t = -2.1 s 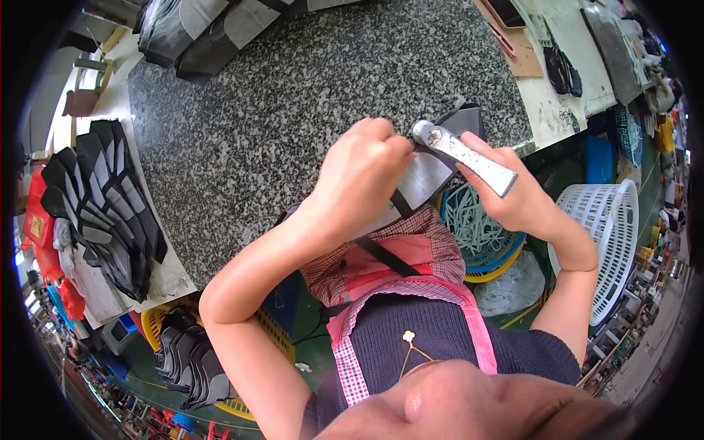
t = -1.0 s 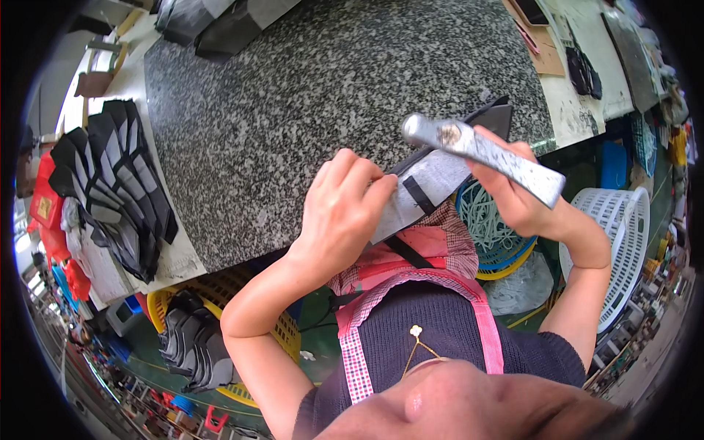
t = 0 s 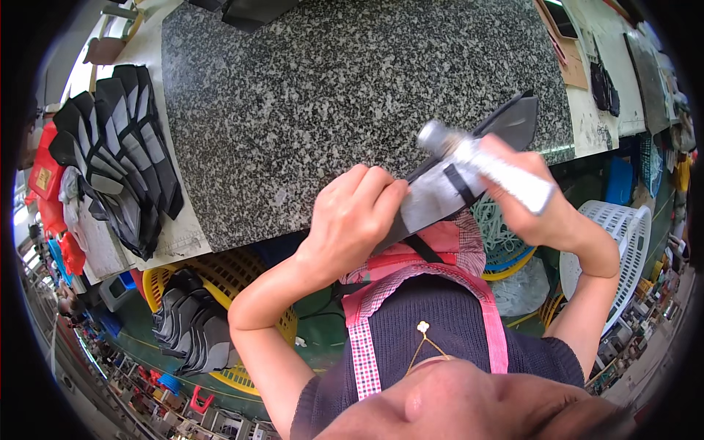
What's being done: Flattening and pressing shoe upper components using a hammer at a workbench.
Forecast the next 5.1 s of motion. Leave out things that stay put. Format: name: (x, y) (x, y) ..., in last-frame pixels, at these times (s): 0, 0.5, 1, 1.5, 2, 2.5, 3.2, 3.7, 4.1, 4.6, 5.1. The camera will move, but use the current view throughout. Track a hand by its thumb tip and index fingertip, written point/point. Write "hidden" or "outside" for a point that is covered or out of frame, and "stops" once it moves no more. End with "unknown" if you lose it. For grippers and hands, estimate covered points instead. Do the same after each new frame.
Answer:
steel hammer with wooden handle: (480, 161) (505, 157) (479, 162) (481, 176) (444, 208) (447, 187) (450, 195) (598, 112) (547, 95) (520, 96) (529, 91)
black and gray shoe upper piece: (449, 179) (482, 151) (476, 148) (471, 151) (469, 149) (461, 148) (470, 144) (208, 104) (82, 169) (81, 176) (81, 176)
left hand: (396, 199)/(400, 187) (413, 189)/(420, 168) (405, 188)/(406, 173) (398, 197)/(400, 183) (385, 202)/(377, 189) (389, 209)/(385, 196) (421, 233)/(427, 203) (201, 176)/(184, 147) (121, 177)/(109, 173) outside unknown
right hand: (488, 185)/(473, 169) (501, 185)/(502, 157) (484, 187)/(474, 166) (485, 201)/(474, 171) (460, 223)/(459, 203) (451, 215)/(448, 187) (445, 224)/(440, 189) (611, 124)/(572, 110) (556, 88)/(533, 106) (533, 82)/(512, 107) (540, 83)/(518, 107)

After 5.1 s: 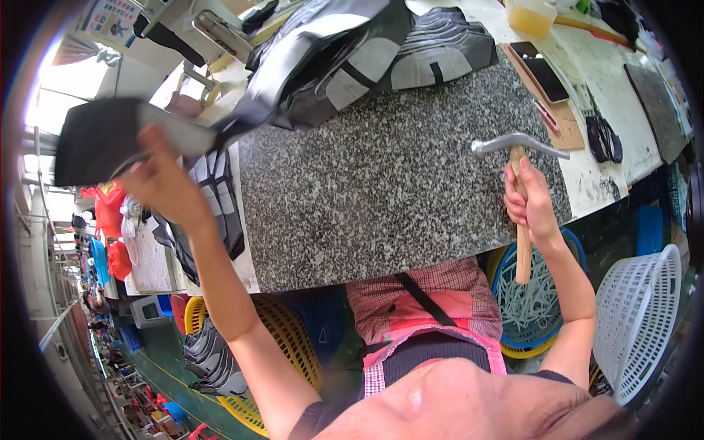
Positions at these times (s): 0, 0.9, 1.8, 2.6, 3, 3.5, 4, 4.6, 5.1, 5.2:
steel hammer with wooden handle: (518, 165) (342, 154) (477, 162) (499, 235) (502, 218) (483, 241) (490, 233) (486, 247) (505, 201) (517, 199)
black and gray shoe upper piece: (160, 132) (287, 199) (361, 284) (399, 283) (401, 282) (414, 284) (420, 289) (423, 286) (440, 269) (448, 260)
black and gray shoe upper piece: (297, 49) (302, 128) (298, 107) stops
left hand: (148, 129)/(161, 146) (283, 203)/(289, 199) (382, 251)/(384, 237) (438, 229)/(441, 221) (431, 242)/(442, 226) (429, 251)/(440, 235) (423, 262)/(433, 242) (419, 273)/(427, 251) (440, 239)/(448, 228) (450, 227)/(456, 217)
right hand: (525, 156)/(511, 182) (341, 177)/(341, 171) (474, 175)/(467, 194) (499, 252)/(496, 241) (504, 240)/(498, 221) (492, 251)/(488, 233) (491, 251)/(486, 233) (482, 262)/(472, 240) (500, 224)/(494, 211) (501, 222)/(502, 211)

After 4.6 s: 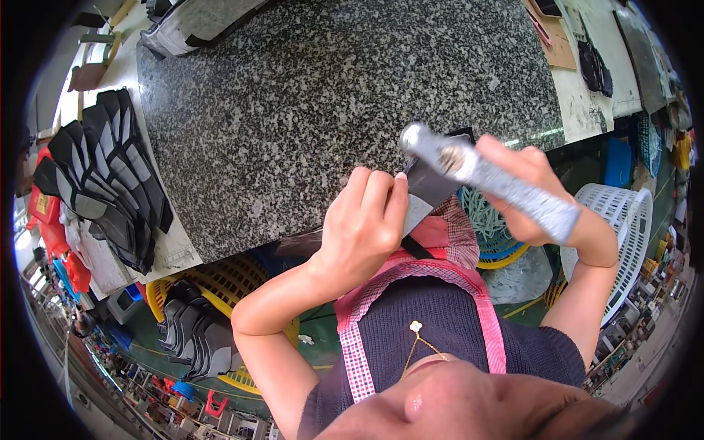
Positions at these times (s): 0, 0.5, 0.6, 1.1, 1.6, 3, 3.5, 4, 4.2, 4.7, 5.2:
steel hammer with wooden handle: (482, 176) (504, 119) (517, 117) (526, 134) (483, 146) (434, 207) (499, 131) (487, 156) (469, 171) (472, 183) (438, 202)
black and gray shoe upper piece: (396, 218) (417, 196) (428, 185) (434, 178) (423, 185) (427, 186) (467, 139) (462, 146) stops
left hand: (391, 205)/(400, 177) (414, 160)/(425, 146) (428, 145)/(435, 132) (413, 163)/(425, 145) (401, 177)/(404, 160) (378, 217)/(380, 199) (419, 169)/(415, 160) (399, 191)/(403, 174) (397, 191)/(399, 173) (381, 208)/(389, 181) (370, 203)/(361, 190)
right hand: (477, 195)/(463, 166) (499, 148)/(490, 129) (498, 144)/(496, 129) (510, 159)/(500, 132) (487, 167)/(486, 151) (451, 206)/(438, 188) (501, 165)/(494, 138) (487, 181)/(483, 148) (482, 191)/(467, 169) (472, 204)/(460, 181) (452, 221)/(443, 198)

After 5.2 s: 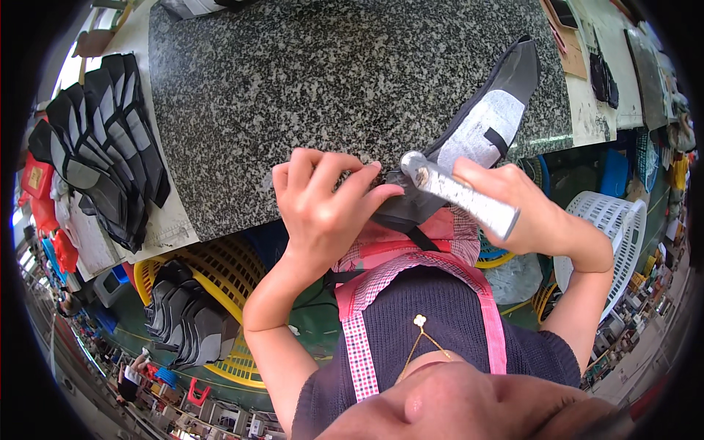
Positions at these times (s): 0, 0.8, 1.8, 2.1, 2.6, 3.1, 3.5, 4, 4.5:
steel hammer with wooden handle: (453, 190) (467, 178) (583, 73) (560, 51) outside outside (539, 35) (572, 103) (562, 115)
black and gray shoe upper piece: (480, 134) (476, 138) (62, 192) (102, 101) (134, 68) (134, 68) (134, 68) (94, 75) (140, 104)
black and gray shoe upper piece: outside outside outside outside outside (253, 132) (349, 154) stops
left hand: (382, 188)/(376, 174) (386, 207)/(390, 182) (109, 221)/(83, 211) (150, 100)/(142, 95) outside (210, 126)/(212, 90) (292, 41)/outside (138, 108)/(100, 90) (341, 96)/(320, 60)
right hand: (466, 209)/(458, 186) (462, 208)/(457, 177) (606, 85)/(581, 91) (564, 44)/(530, 50) outside outside (508, 33)/(503, 20) (549, 100)/(549, 98) (533, 118)/(530, 113)

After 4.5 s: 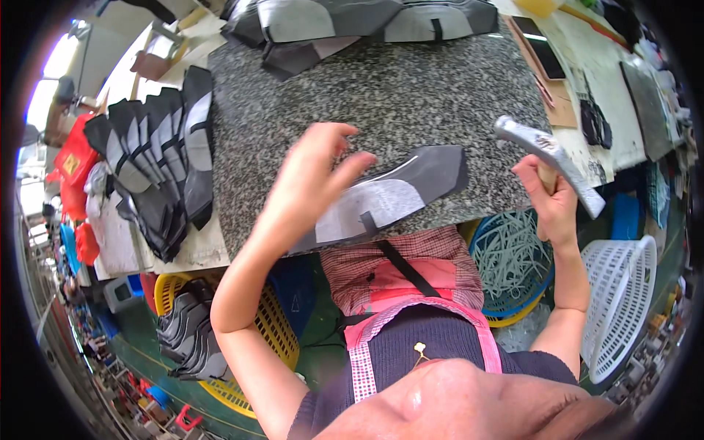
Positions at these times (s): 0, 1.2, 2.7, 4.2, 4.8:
steel hammer with wooden handle: (547, 167) (512, 208) (518, 198) (480, 219) (503, 193)
black and gray shoe upper piece: (368, 209) (404, 230) (402, 236) (403, 253) (447, 215)
left hand: (363, 159)/(349, 128) (448, 201)/(462, 191) (443, 218)/(457, 201) (397, 238)/(413, 227) (444, 196)/(445, 183)
right hand: (520, 174)/(519, 170) (512, 221)/(506, 197) (513, 222)/(507, 201) (478, 240)/(479, 220) (505, 208)/(502, 190)

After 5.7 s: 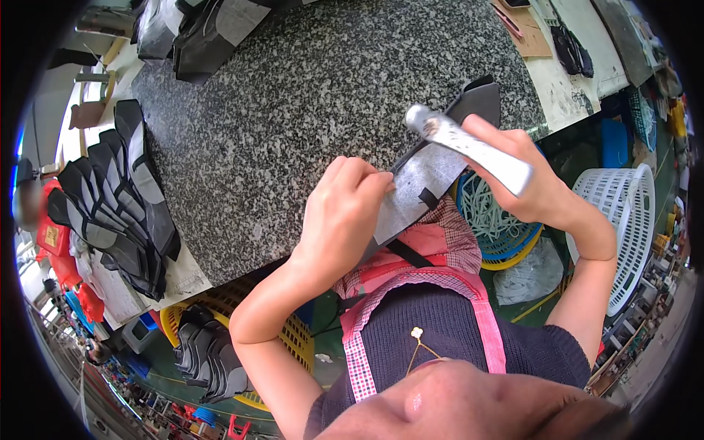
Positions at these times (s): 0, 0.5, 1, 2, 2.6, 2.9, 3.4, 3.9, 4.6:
steel hammer with wooden handle: (464, 144) (446, 189) (427, 203) (440, 194) (448, 163) (426, 180) (439, 194) (408, 198) (510, 120)
black and gray shoe upper piece: (420, 184) (421, 187) (423, 180) (454, 144) (444, 156) (444, 148) (446, 146) (452, 140) (415, 148)
left hand: (386, 188)/(386, 179) (374, 213)/(378, 193) (372, 225)/(374, 199) (381, 205)/(385, 181) (361, 220)/(368, 201) (365, 214)/(355, 206) (368, 224)/(366, 210) (399, 239)/(404, 213) (376, 193)/(390, 156)
right hand: (472, 169)/(461, 150) (455, 206)/(436, 185) (443, 207)/(428, 188) (459, 201)/(445, 180) (449, 189)/(434, 177) (435, 210)/(423, 187) (435, 221)/(428, 193) (420, 211)/(418, 194) (528, 144)/(506, 150)

